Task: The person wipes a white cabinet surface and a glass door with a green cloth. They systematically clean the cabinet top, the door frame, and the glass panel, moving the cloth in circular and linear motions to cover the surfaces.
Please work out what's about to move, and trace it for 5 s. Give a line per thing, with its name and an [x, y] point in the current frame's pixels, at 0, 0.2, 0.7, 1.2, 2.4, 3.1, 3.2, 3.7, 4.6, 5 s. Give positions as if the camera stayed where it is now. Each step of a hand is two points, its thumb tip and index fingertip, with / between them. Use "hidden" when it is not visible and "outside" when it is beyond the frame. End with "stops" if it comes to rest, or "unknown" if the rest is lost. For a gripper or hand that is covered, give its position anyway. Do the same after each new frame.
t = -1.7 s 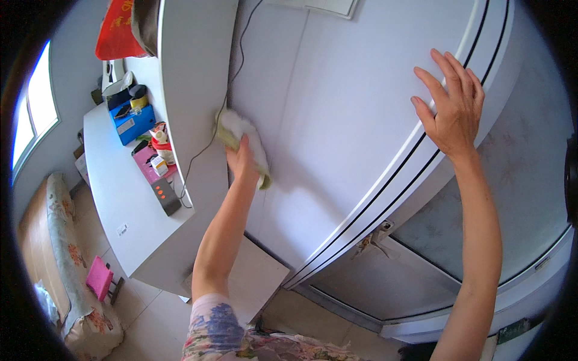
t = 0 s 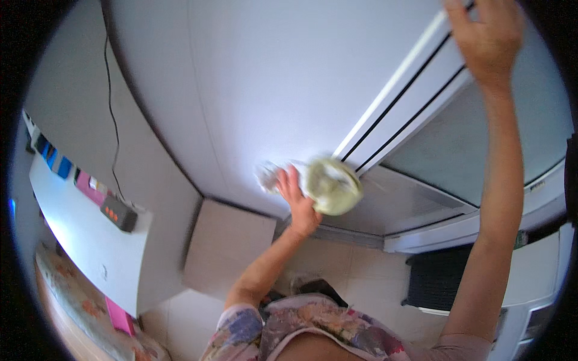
white cloth with green trim: [312, 183] [327, 157] hidden [498, 11] [424, 154] [448, 174] [480, 158] [494, 171] [479, 202] [476, 245]
left hand: [316, 193]/[311, 180] [337, 174]/[352, 163] unknown

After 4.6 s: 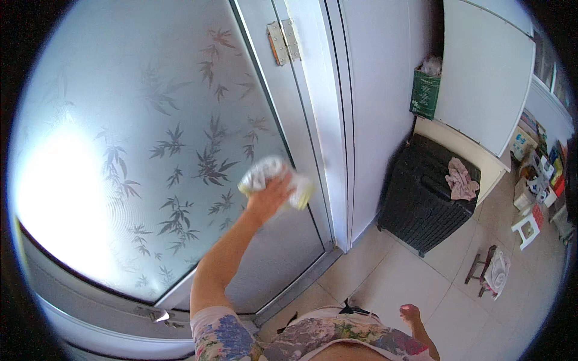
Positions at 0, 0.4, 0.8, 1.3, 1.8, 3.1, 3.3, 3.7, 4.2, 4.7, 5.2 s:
white cloth with green trim: [275, 183] [332, 218] outside [299, 61] [321, 175] [221, 279] [281, 224] [287, 66] [308, 165] [350, 111] outside
left hand: [275, 194]/[292, 183] [319, 231]/[319, 207] [252, 245]/[250, 228] [243, 245]/[247, 236] [251, 249]/[250, 231] outside outside outside [301, 338]/[300, 335] [292, 217]/[290, 209] [292, 189]/[291, 181]
right hand: [397, 311]/[399, 311] [348, 256]/[352, 232] [306, 21]/outside [313, 82]/[308, 79] [311, 188]/[319, 172] [216, 284]/[216, 271] [272, 230]/[281, 215] [310, 75]/[297, 65] [334, 158]/[325, 154] [337, 128]/[344, 107] outside

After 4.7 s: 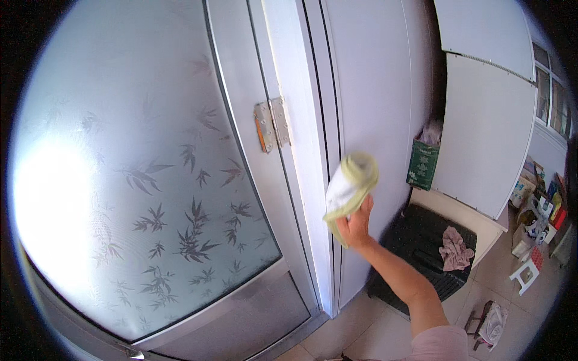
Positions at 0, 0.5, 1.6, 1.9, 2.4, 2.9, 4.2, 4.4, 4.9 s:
white cloth with green trim: [350, 191] outside [388, 97] [328, 35] [327, 12] [406, 38] [382, 126] [409, 143] [410, 72]
left hand: [283, 284]/[283, 275] [287, 257]/[287, 249] [268, 330]/[264, 318] [303, 220]/[301, 188] [312, 142]/[312, 116] [301, 150]/[300, 120] [304, 142]/[290, 117] [306, 143]/[294, 118] [297, 150]/[280, 124]
right hand: [335, 208]/[344, 187] outside [373, 93]/[387, 82] [339, 44]/[331, 22] [320, 17]/outside [400, 26]/[407, 22] [379, 150]/[387, 130] [397, 147]/[409, 136] [406, 65]/[413, 58]

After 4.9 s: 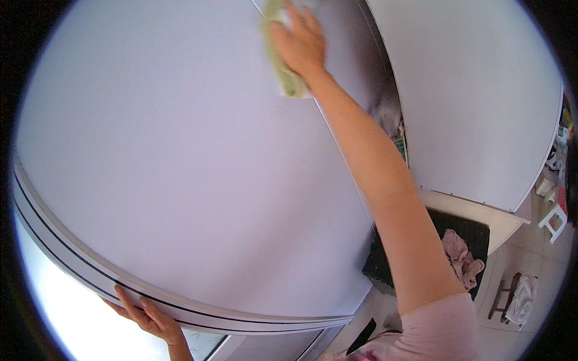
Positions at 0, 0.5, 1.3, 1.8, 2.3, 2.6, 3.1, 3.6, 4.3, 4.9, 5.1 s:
white cloth with green trim: [287, 43] [263, 261] [264, 288] outside outside outside outside outside outside hidden outside
frosted glass door with metal frame: [108, 334] [108, 334] [108, 334] [108, 334] [108, 334] [166, 353] [161, 340] [171, 341] [170, 343] [162, 339] [164, 340]
left hand: [141, 301]/[118, 285] [131, 296]/[107, 279] [198, 307]/[157, 293] outside outside outside outside unknown
right hand: [269, 37]/[283, 14] [280, 275]/[268, 263] [263, 310]/[268, 291] outside outside outside outside outside outside stops

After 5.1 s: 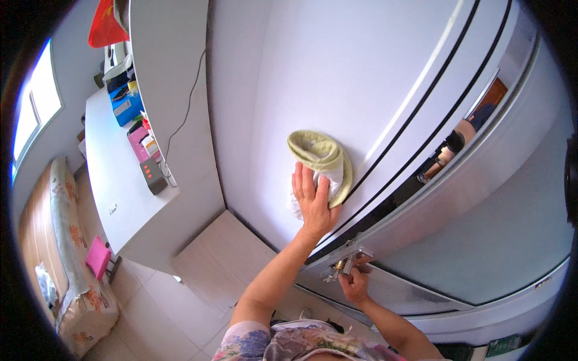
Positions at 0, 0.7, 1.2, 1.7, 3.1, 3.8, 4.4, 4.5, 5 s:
white cloth with green trim: [319, 169] [298, 193] [375, 170] [459, 20] [273, 87] [295, 132] [250, 27] [288, 51] [245, 167]
frosted glass door with metal frame: [479, 253] [478, 251] [483, 246] [485, 243] [487, 248] [473, 260] [479, 263] [483, 266] [479, 263]
left hand: [336, 192]/[327, 173] [319, 211]/[307, 193] [382, 202]/[393, 180] [468, 63]/[497, 36] [290, 111]/[280, 86] [306, 158]/[298, 129] [277, 31]/[259, 1] [302, 76]/[291, 42] [263, 171]/[244, 159]

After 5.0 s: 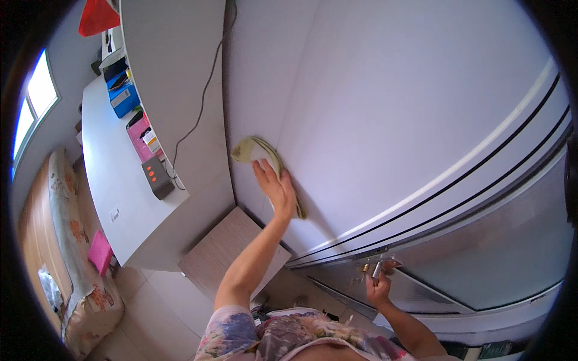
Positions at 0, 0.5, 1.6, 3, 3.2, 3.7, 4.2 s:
white cloth with green trim: [266, 169] [271, 134] [278, 197] [333, 212] [350, 210] [307, 242] [298, 216]
left hand: [287, 173]/[265, 160] [294, 151]/[270, 128] [291, 199]/[270, 191] [350, 229]/[344, 218] [361, 229]/[355, 219] [302, 226]/[292, 224] [314, 218]/[293, 207]

